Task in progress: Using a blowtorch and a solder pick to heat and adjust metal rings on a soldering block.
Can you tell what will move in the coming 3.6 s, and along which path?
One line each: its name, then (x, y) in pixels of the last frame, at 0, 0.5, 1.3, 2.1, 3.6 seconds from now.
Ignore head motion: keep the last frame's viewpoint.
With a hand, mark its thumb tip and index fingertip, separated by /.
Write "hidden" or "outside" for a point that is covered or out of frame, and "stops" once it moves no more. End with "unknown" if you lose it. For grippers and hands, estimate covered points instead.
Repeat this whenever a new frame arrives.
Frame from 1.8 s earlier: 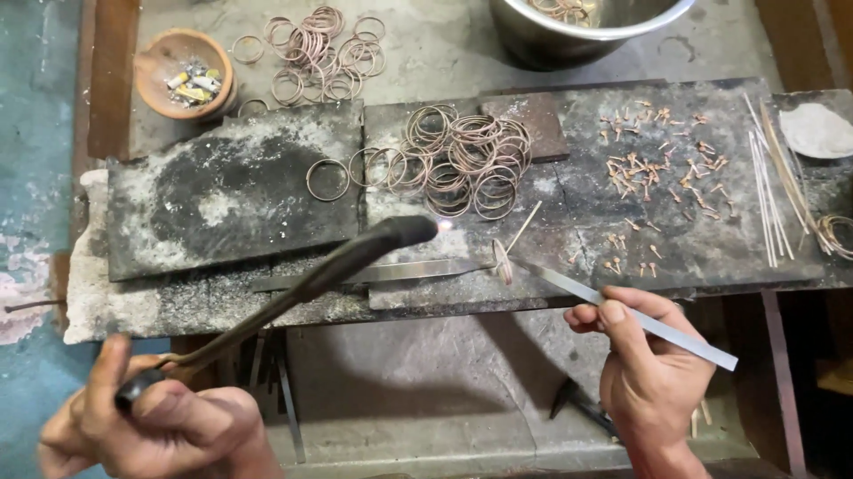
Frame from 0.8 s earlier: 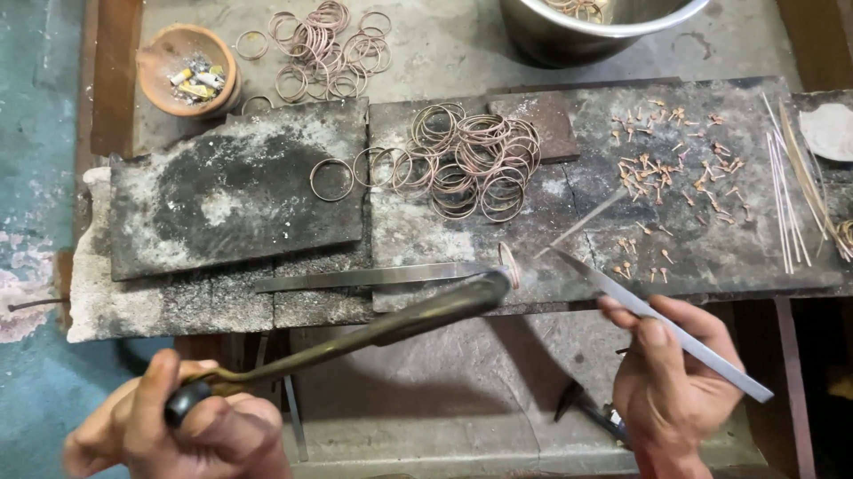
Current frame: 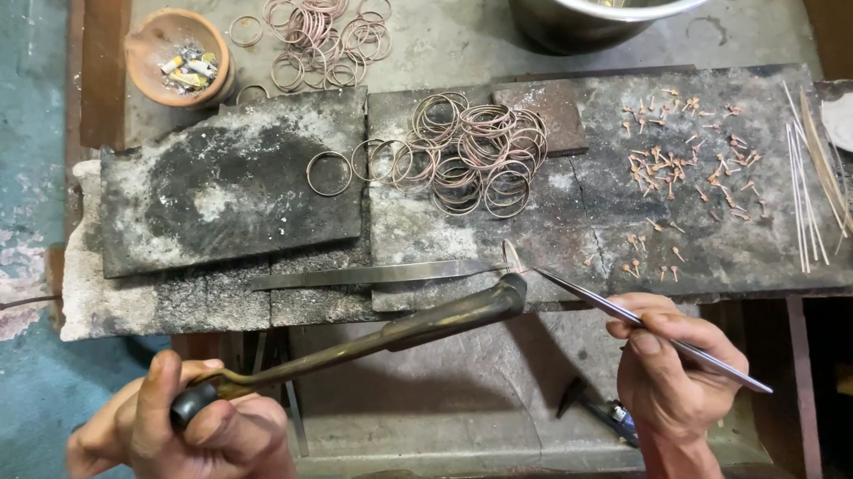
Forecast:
brass blowtorch: (353, 349) (353, 349) (356, 345) (355, 342) (289, 320)
long steel tweezers: (652, 329) (650, 330) (651, 329) (651, 329) (715, 377)
left hand: (194, 418)/(165, 355) (199, 412)/(165, 352) (201, 409)/(173, 344) (202, 410)/(172, 344) (157, 379)/(149, 338)
right hand: (639, 341)/(653, 324) (641, 342)/(655, 325) (640, 341)/(653, 324) (633, 340)/(648, 320) (695, 370)/(706, 356)

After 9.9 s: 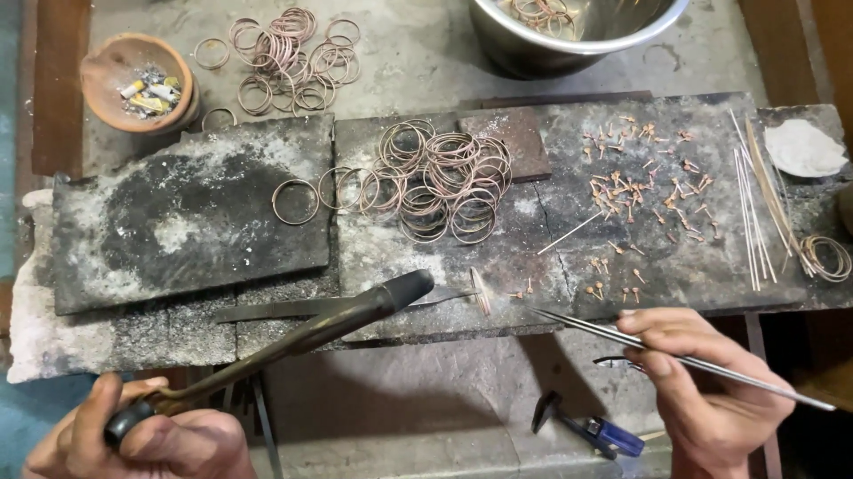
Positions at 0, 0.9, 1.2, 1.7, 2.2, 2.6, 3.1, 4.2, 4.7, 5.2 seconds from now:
brass blowtorch: (273, 351) (269, 355) (268, 359) (269, 360) (273, 360) (277, 358) (282, 358) (325, 371) (319, 373) (324, 377)
long steel tweezers: (684, 359) (644, 386) (647, 395) (648, 392) (671, 345) (639, 319) (610, 370) (613, 358) (615, 352) (617, 350)
small copper stud: (516, 295) (512, 288) (515, 285) (511, 287) (499, 291) (492, 289) hidden (500, 290) stops
left hand: (133, 430)/(99, 379) (124, 438)/(92, 385) (123, 440)/(92, 388) (123, 440)/(93, 388) (123, 440)/(96, 384) (124, 439)/(105, 382) (132, 438)/(111, 384) (162, 440)/(142, 392) (154, 448)/(131, 392) (162, 452)/(130, 399)
right hand: (646, 357)/(652, 337) (612, 372)/(611, 353) (620, 372)/(613, 355) (616, 366)/(609, 349) (623, 338)/(627, 325) (604, 320)/(608, 305) (603, 357)/(613, 347) (593, 359)/(608, 341) (594, 354)/(606, 336) (591, 352)/(606, 334)

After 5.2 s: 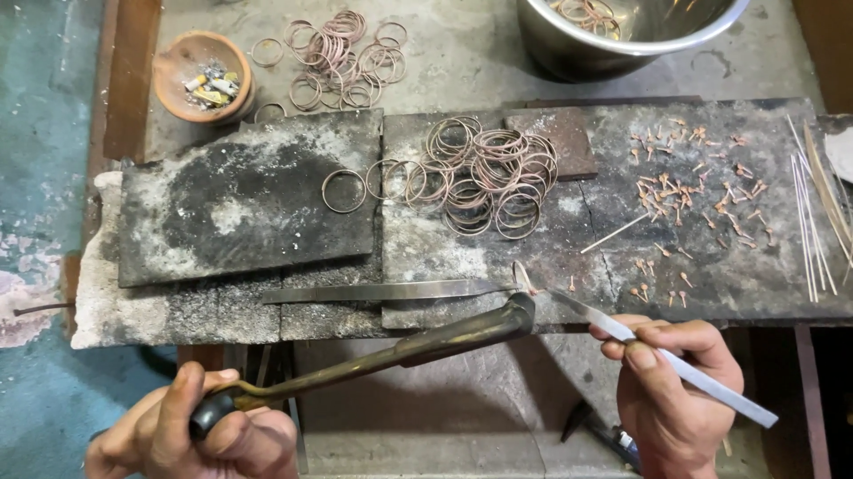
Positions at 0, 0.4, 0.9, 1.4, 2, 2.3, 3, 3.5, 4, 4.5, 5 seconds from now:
left hand: (217, 421)/(189, 369) (222, 422)/(200, 372) (223, 417)/(192, 365) (210, 423)/(182, 365) (210, 425)/(186, 368) (212, 427)/(188, 372) (210, 426)/(181, 368) (217, 421)/(187, 369) (215, 426)/(187, 371) (225, 430)/(224, 405) (221, 431)/(210, 401)

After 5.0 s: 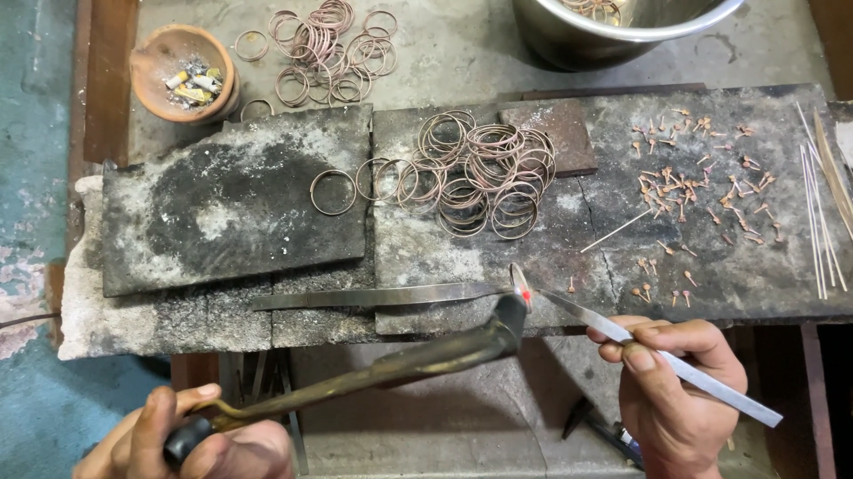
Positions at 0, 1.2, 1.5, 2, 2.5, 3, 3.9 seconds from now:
brass blowtorch: (353, 381) (310, 187) (525, 167) (515, 155) (514, 167) stops
long steel tweezers: (662, 357) (632, 362) (639, 360) (596, 405) (660, 430) (646, 353) (651, 344)
copper ring: (520, 283) (520, 283) (525, 287) (520, 292) (517, 310) (517, 310) (521, 297)
left hand: (205, 451)/(191, 422) (285, 325)/(233, 301) (419, 316)/(407, 292) (408, 310)/(401, 287) (410, 309)/(403, 286) (410, 309)/(402, 287) (413, 313)/(407, 281)
right hand: (633, 359)/(648, 340) (582, 348)/(600, 325) (590, 336)/(602, 321) (572, 373)/(584, 358) (618, 384)/(621, 374) (616, 333)/(605, 327) (614, 326)/(604, 318)

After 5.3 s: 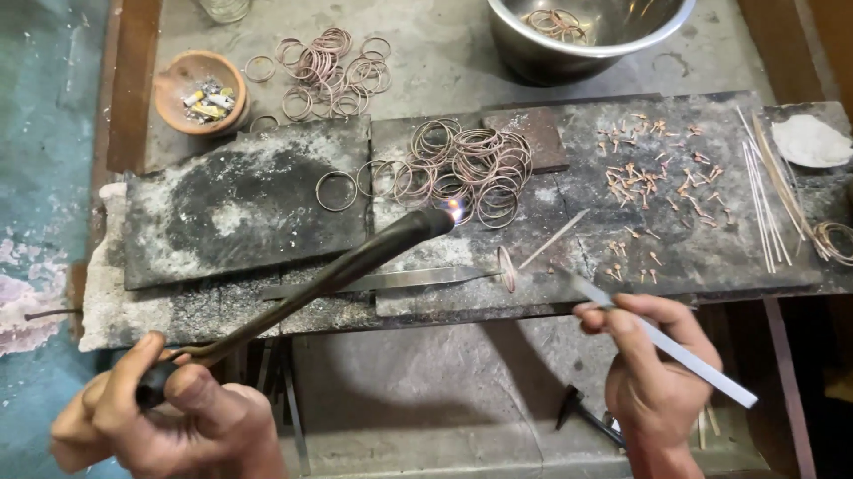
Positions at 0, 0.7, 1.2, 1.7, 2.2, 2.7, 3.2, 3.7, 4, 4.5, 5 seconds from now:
brass blowtorch: (296, 301) (350, 338) (363, 348) (363, 345) (359, 343) (363, 344) (363, 339) (334, 321) stops
long steel tweezers: (653, 334) (650, 338) (635, 340) (636, 339) (634, 339) (634, 338) (634, 339) (696, 326) (668, 367) (647, 363) (606, 370)
thin solder wire: (553, 239) (578, 240) hidden hidden hidden hidden hidden (606, 223) stops
small copper stud: (552, 267) (552, 267) (552, 267) (552, 267) (552, 267) (552, 267) (552, 267) (552, 267) (552, 267) (546, 263) (512, 281)
left hand: (177, 380)/(147, 342) (213, 401)/(180, 343) (223, 408)/(169, 348) (223, 407)/(164, 349) (221, 409)/(161, 351) (224, 406)/(168, 347) (224, 401)/(171, 343) (213, 389)/(163, 333) (216, 381)/(167, 329) (214, 381)/(168, 327) (207, 384)/(167, 328)
right hand: (622, 316)/(627, 302) (622, 330)/(637, 308) (613, 342)/(624, 323) (611, 340)/(625, 322) (608, 340)/(621, 323) (607, 339)/(619, 322) (604, 338)/(619, 320) (669, 294)/(672, 289) (627, 348)/(644, 331) (608, 336)/(624, 328) (564, 341)/(575, 329)

